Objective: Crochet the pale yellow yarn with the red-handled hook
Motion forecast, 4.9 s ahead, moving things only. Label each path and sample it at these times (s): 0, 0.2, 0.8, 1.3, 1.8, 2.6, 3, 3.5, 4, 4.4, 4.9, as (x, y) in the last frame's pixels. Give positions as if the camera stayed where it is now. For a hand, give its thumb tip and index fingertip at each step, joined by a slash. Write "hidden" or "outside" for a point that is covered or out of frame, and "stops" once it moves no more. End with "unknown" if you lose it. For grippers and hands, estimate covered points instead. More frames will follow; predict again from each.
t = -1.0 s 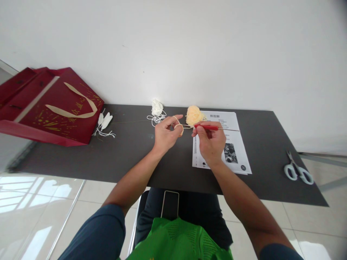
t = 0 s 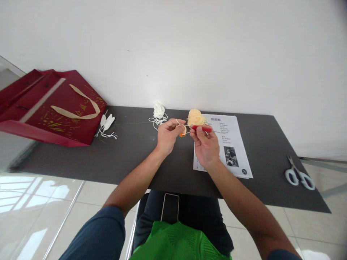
red-handled crochet hook: (202, 129) (202, 129) (198, 143) (203, 129) (208, 129) (209, 129) (207, 127) (202, 128) (200, 129) (204, 129) (208, 131)
small yellow and orange crochet piece: (183, 132) (183, 133) (181, 131) (182, 134) (181, 134) (176, 136) (176, 136) (184, 135) stops
left hand: (186, 127)/(184, 123) (186, 127)/(184, 117) (184, 123)/(182, 116) (187, 128)/(185, 118) (185, 128)/(184, 118) (181, 133)/(187, 128) (183, 132)/(186, 128) (187, 131)/(189, 128) (187, 131)/(186, 118) (185, 130)/(184, 117) (183, 129)/(182, 116)
right hand: (198, 127)/(199, 127) (199, 127)/(199, 127) (188, 140)/(188, 135) (197, 129)/(199, 126) (200, 128)/(203, 126) (201, 129)/(205, 128) (201, 128)/(203, 127) (199, 127)/(200, 126) (196, 128)/(196, 127) (199, 128)/(200, 128) (200, 130)/(203, 129)

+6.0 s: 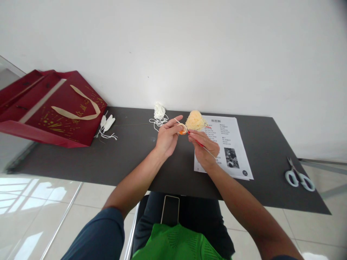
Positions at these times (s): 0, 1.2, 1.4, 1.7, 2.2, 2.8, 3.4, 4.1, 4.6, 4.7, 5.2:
red-handled crochet hook: (198, 142) (212, 132) (212, 131) (207, 129) (203, 130) (201, 130) (203, 132) (201, 136) (206, 129) (208, 129) (212, 130)
left hand: (184, 126)/(183, 116) (184, 134)/(188, 125) (184, 134)/(188, 126) (189, 133)/(189, 128) (187, 130)/(187, 123) (190, 131)/(189, 125) (189, 130)/(185, 116) (186, 127)/(184, 117) (189, 131)/(186, 118) (188, 130)/(186, 118) (185, 133)/(187, 121)
right hand: (189, 139)/(190, 135) (202, 131)/(207, 131) (203, 131)/(208, 130) (201, 128)/(203, 128) (199, 129)/(201, 127) (198, 129)/(199, 128) (197, 130)/(198, 128) (193, 135)/(194, 130) (201, 129)/(204, 128) (202, 129)/(205, 128) (203, 130)/(207, 130)

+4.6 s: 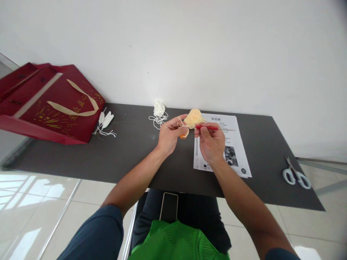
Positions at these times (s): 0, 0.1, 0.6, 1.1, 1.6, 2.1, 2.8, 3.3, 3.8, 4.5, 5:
red-handled crochet hook: (207, 127) (209, 127) (213, 128) (212, 126) (211, 126) (203, 127) (207, 128) (213, 130) (209, 132) (200, 141) (201, 137)
left hand: (190, 128)/(187, 116) (189, 128)/(186, 115) (186, 130)/(188, 119) (186, 131)/(190, 122) (185, 132)/(187, 125) (192, 130)/(191, 122) (187, 130)/(188, 118) (186, 129)/(186, 117) (185, 129)/(185, 117) (186, 125)/(181, 116) (186, 125)/(185, 115)
right hand: (202, 126)/(204, 126) (203, 126)/(206, 126) (204, 127)/(207, 127) (205, 125)/(209, 125) (206, 125)/(209, 126) (200, 125)/(199, 127) (202, 126)/(204, 127) (205, 127)/(208, 128) (201, 130)/(205, 131) (192, 139)/(191, 135) (194, 136)/(194, 132)

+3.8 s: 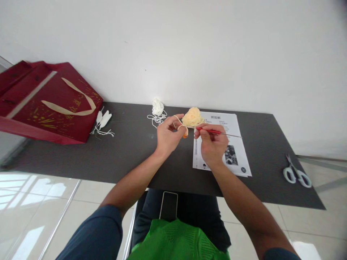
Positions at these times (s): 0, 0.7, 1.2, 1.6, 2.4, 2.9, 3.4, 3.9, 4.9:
red-handled crochet hook: (209, 131) (199, 140) (200, 136) (211, 129) (211, 127) (204, 126) (202, 126) (201, 132) (204, 126)
left hand: (184, 128)/(184, 116) (184, 124)/(180, 115) (185, 124)/(183, 113) (188, 126)/(185, 116) (183, 130)/(186, 120) (188, 126)/(187, 123) (186, 126)/(186, 117) stops
right hand: (201, 129)/(204, 129) (191, 138)/(189, 134) (193, 135)/(193, 131) (201, 128)/(205, 127) (203, 126)/(207, 126) (201, 124)/(202, 125) (200, 124)/(199, 125) (195, 130)/(196, 127) (200, 125)/(201, 124)

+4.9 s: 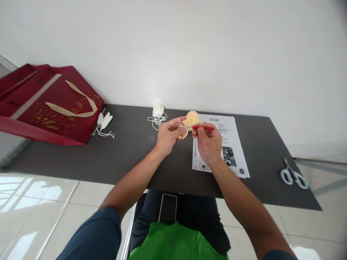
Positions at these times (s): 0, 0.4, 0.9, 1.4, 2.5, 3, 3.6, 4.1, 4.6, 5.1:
red-handled crochet hook: (203, 128) (209, 128) (208, 129) (205, 127) (196, 125) (196, 118) (185, 113) (184, 117) (191, 124) (189, 123)
small yellow and orange crochet piece: (183, 136) (181, 136) (177, 135) (178, 134) (181, 129) (179, 128) (171, 122) (170, 125) (177, 130) (175, 129)
left hand: (188, 129)/(186, 118) (185, 130)/(185, 119) (181, 132)/(187, 126) (184, 130)/(186, 125) (184, 124)/(185, 125) (183, 125)/(182, 124) (174, 119)/(176, 118) (174, 123)/(174, 121) (183, 128)/(181, 128) (181, 127)/(179, 127)
right hand: (199, 127)/(200, 126) (202, 127)/(205, 126) (203, 128)/(205, 128) (202, 125)/(203, 126) (196, 131)/(197, 121) (186, 136)/(185, 139) (226, 117)/(216, 121) (231, 126)/(211, 128) (183, 156)/(172, 153) (209, 128)/(205, 124)

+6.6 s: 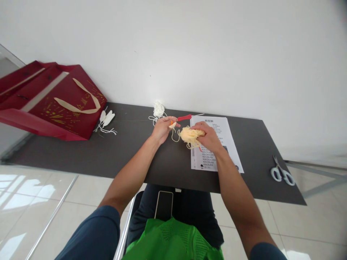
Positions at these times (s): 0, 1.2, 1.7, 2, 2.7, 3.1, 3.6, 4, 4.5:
red-handled crochet hook: (184, 118) (179, 117) (170, 111) (167, 109) (176, 113) (190, 120) (191, 124) (193, 123) (201, 127)
pale yellow yarn ball: (191, 135) hidden (205, 126) (212, 122) (204, 131) (212, 128) stops
small yellow and orange crochet piece: (172, 124) (167, 123) (162, 119) (159, 117) (167, 121) (176, 127) (177, 128) (180, 128) (182, 128)
left hand: (176, 122)/(175, 122) (172, 122)/(170, 121) (162, 118)/(163, 116) (158, 117)/(160, 115) (167, 117)/(168, 117) (182, 124)/(179, 125) (183, 122)/(182, 126) (182, 121)/(183, 125) (189, 129)/(188, 122)

